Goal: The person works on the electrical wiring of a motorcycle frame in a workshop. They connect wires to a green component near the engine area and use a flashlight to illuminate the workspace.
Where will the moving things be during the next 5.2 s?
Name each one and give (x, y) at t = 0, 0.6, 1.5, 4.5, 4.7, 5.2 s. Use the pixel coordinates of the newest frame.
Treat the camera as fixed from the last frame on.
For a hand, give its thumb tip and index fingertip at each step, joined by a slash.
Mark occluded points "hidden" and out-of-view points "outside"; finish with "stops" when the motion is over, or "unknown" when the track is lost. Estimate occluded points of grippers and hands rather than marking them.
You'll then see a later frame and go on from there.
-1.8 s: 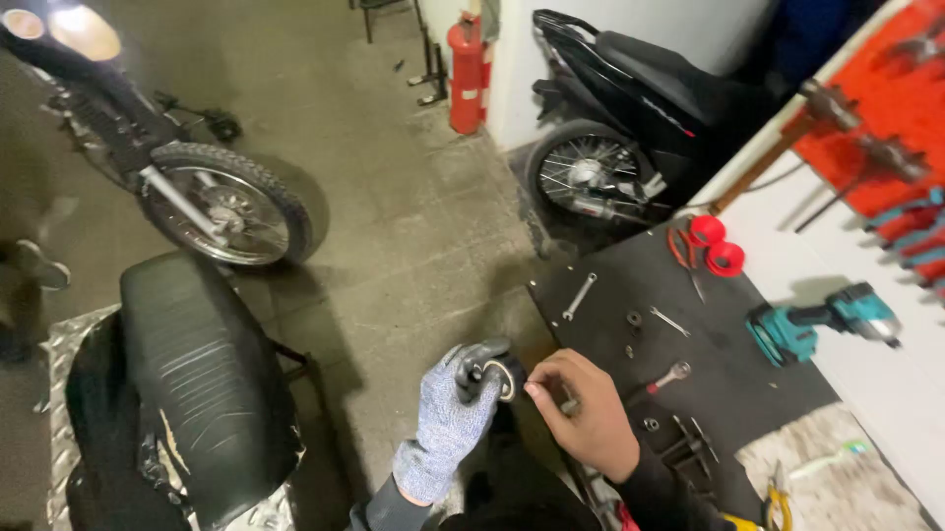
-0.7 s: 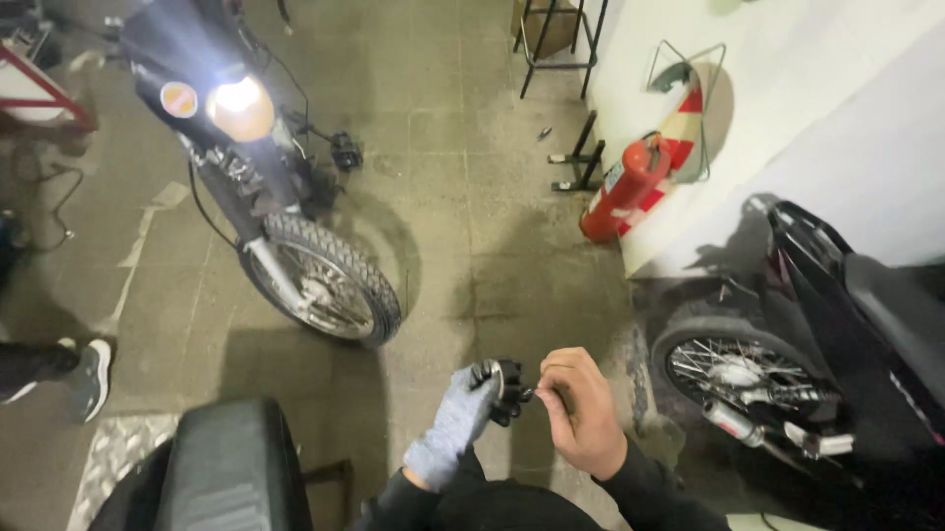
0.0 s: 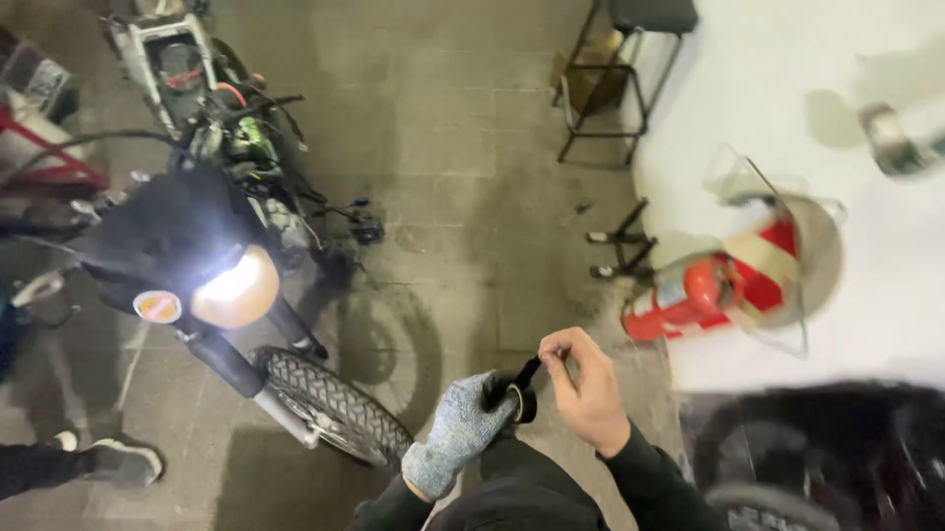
roll of black electrical tape: (518, 403) (607, 170) (571, 49) (294, 146) (297, 129) (288, 112)
strip of black electrical tape: (532, 367) (615, 154) (566, 71) hidden (454, 73) (426, 144)
left hand: (514, 397)/(513, 379) (598, 194)/(581, 185) (572, 83)/(563, 82) unknown
right hand: (548, 356)/(550, 353) (620, 115)/(620, 110) (576, 96)/(562, 80) (310, 153)/(296, 150) (314, 144)/(297, 143) (428, 138)/(420, 144)

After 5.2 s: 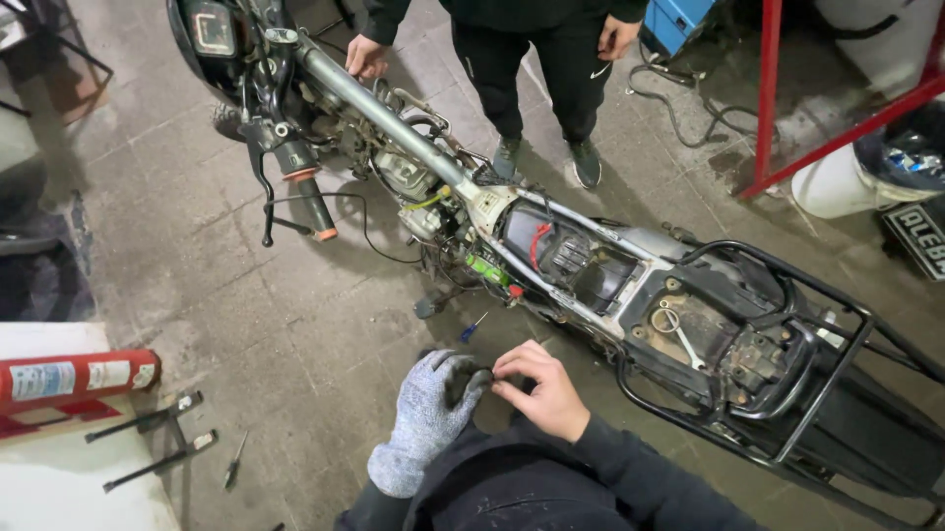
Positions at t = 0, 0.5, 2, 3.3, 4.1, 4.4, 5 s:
strip of black electrical tape: (489, 376) (459, 338) (471, 220) (476, 223) (475, 221) (475, 216) (482, 222)
left hand: (482, 380)/(469, 363) (422, 310)/(418, 295) (470, 216)/(471, 205) (465, 219)/(466, 209) (471, 210)/(472, 197) (475, 207)/(476, 191) (478, 213)/(480, 204)
right hand: (496, 388)/(499, 375) (460, 346)/(466, 342) (482, 227)/(479, 224) (477, 233)/(483, 226) (480, 229)/(478, 233) (480, 225)/(476, 234) (486, 228)/(483, 230)

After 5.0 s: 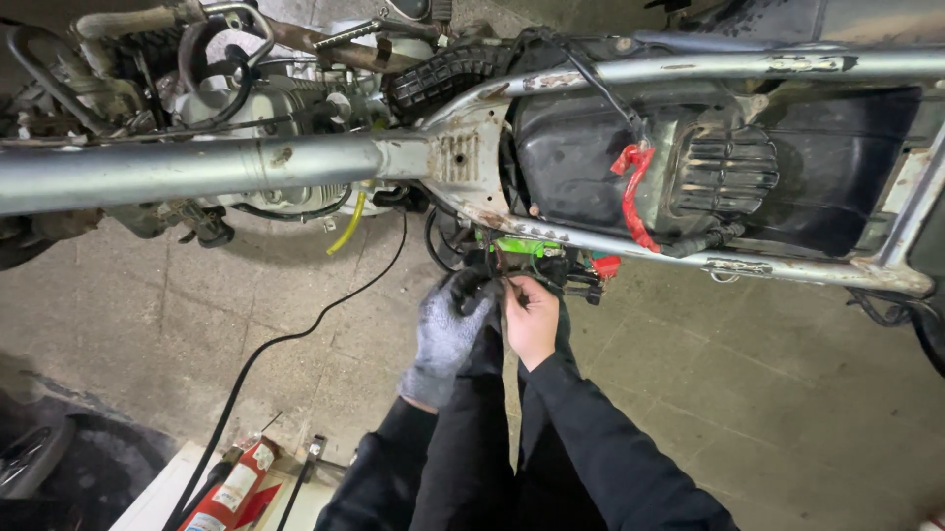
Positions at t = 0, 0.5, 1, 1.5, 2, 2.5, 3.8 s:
strip of black electrical tape: (498, 289) (484, 291) (468, 286) (456, 300) (442, 316) hidden (462, 278)
wire bundle with black connectors: (492, 271) (481, 269) (463, 271) (445, 274) (446, 276) (442, 277) (454, 264)
left hand: (492, 295)/(483, 277) (481, 280)/(479, 267) (464, 283)/(468, 268) (438, 297)/(436, 276) (431, 292)/(433, 276) (432, 299)/(424, 275) (446, 279)/(450, 269)
right hand: (503, 283)/(501, 287) (490, 300)/(489, 281) (475, 313)/(472, 287) (474, 290)/(473, 274) (452, 291)/(453, 279) (459, 291)/(464, 298) (464, 295)/(472, 292)

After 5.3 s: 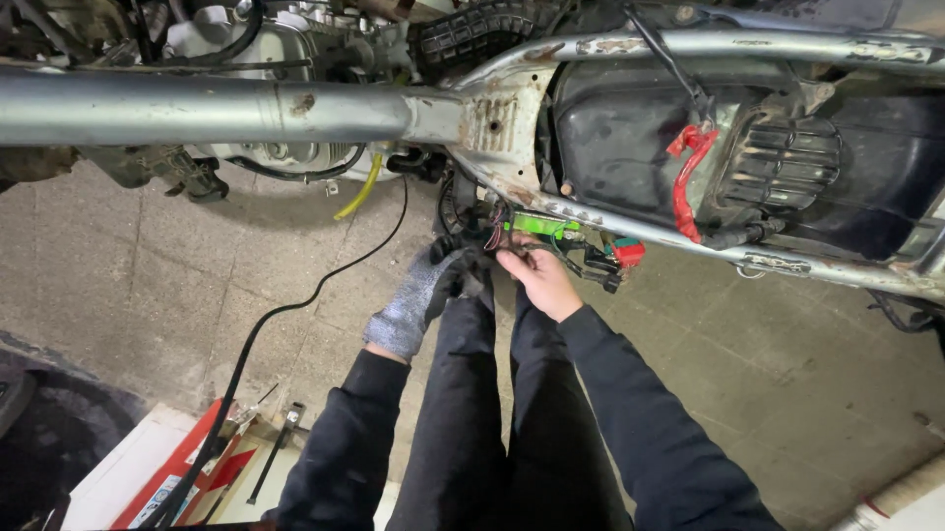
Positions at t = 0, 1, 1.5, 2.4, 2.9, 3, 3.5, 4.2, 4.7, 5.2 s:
strip of black electrical tape: hidden hidden hidden (514, 218) (509, 210) (508, 213) hidden hidden (522, 241) (521, 234)
wire bundle with black connectors: (486, 248) (490, 244) (498, 255) (499, 257) (495, 254) (494, 255) (494, 248) (496, 247) (504, 238) (511, 250)
left hand: (469, 261)/(476, 245) (486, 252)/(480, 240) (494, 274)/(504, 250) (496, 286)/(503, 239) (493, 276)/(500, 244) (492, 271)/(501, 247) (479, 247)/(490, 239) (479, 239)/(494, 223) (492, 245)/(491, 232) (510, 275)/(504, 233)
right hand: (502, 261)/(498, 253) (525, 257)/(513, 243) (517, 240)/(502, 236) (526, 241)/(516, 236) (518, 238)/(511, 234) (518, 235)/(512, 231) (525, 241)/(528, 222) (512, 233)/(511, 239) (527, 245)/(526, 253) (521, 249)/(521, 258)

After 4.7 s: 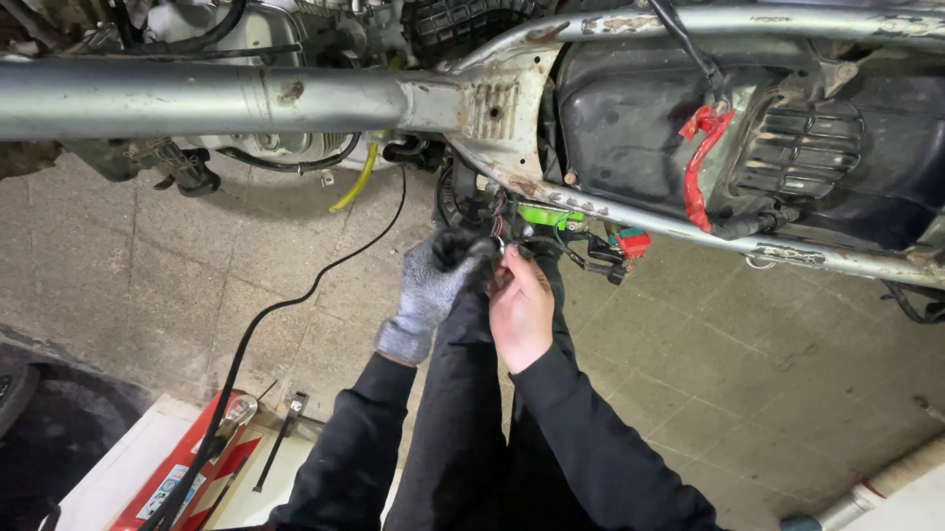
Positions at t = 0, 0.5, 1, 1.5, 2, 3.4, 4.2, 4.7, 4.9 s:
strip of black electrical tape: (511, 251) (510, 243) (509, 235) (514, 234) (515, 261) hidden hidden (489, 251) (464, 245)
wire bundle with black connectors: (493, 248) (499, 261) (493, 252) (492, 250) (501, 262) (503, 259) (503, 254) (488, 255) (473, 246)
left hand: (480, 254)/(480, 242) (498, 286)/(491, 244) (487, 260)/(485, 247) (491, 258)/(479, 237) (484, 252)/(484, 244) (488, 278)/(483, 255) (493, 281)/(482, 245) (481, 259)/(476, 248) (471, 260)/(471, 245)
right hand: (517, 254)/(515, 263) (510, 258)/(511, 268) (502, 264)/(501, 250) (512, 253)/(511, 259) (503, 262)/(505, 261) (515, 264)/(514, 251) (521, 252)/(518, 246) (487, 263)/(491, 240) (459, 269)/(455, 233)

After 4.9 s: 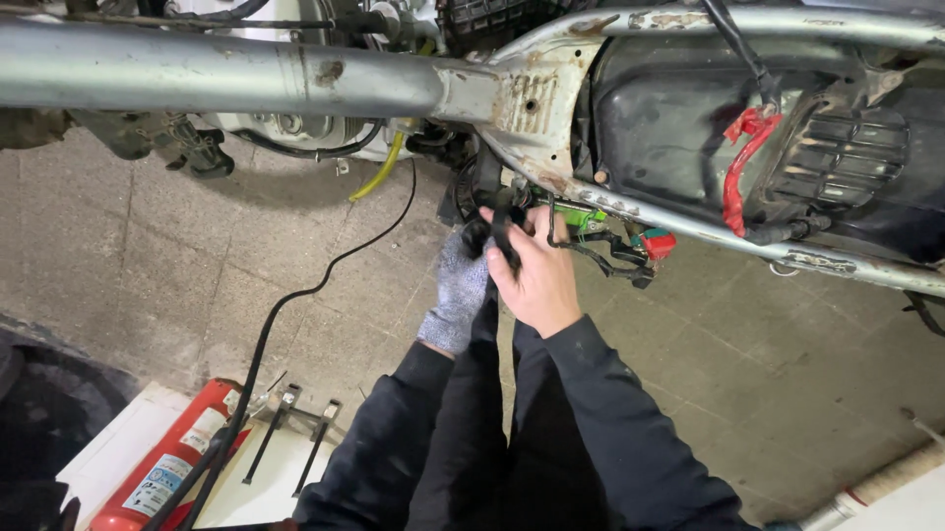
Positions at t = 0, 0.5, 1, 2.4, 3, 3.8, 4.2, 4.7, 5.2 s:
strip of black electrical tape: (502, 224) (523, 238) hidden hidden hidden hidden hidden hidden hidden
wire bundle with black connectors: (505, 227) (513, 234) (520, 236) (515, 253) (519, 246) (507, 250) (509, 251) (513, 240) (521, 240)
left hand: (502, 241)/(503, 225) (497, 241)/(488, 220) (538, 247)/(522, 222) (459, 212)/(462, 194) (519, 258)/(511, 236) (505, 241)/(515, 237) (506, 240)/(511, 240) (498, 240)/(501, 228) (515, 251)/(509, 231)
right hand: (494, 249)/(493, 212) (507, 253)/(517, 236) (525, 251)/(531, 239) (527, 239)/(520, 238) (520, 241)/(522, 233) (531, 239)/(529, 245) (538, 233)/(532, 238) (538, 241)/(540, 241) (523, 244)/(538, 239)

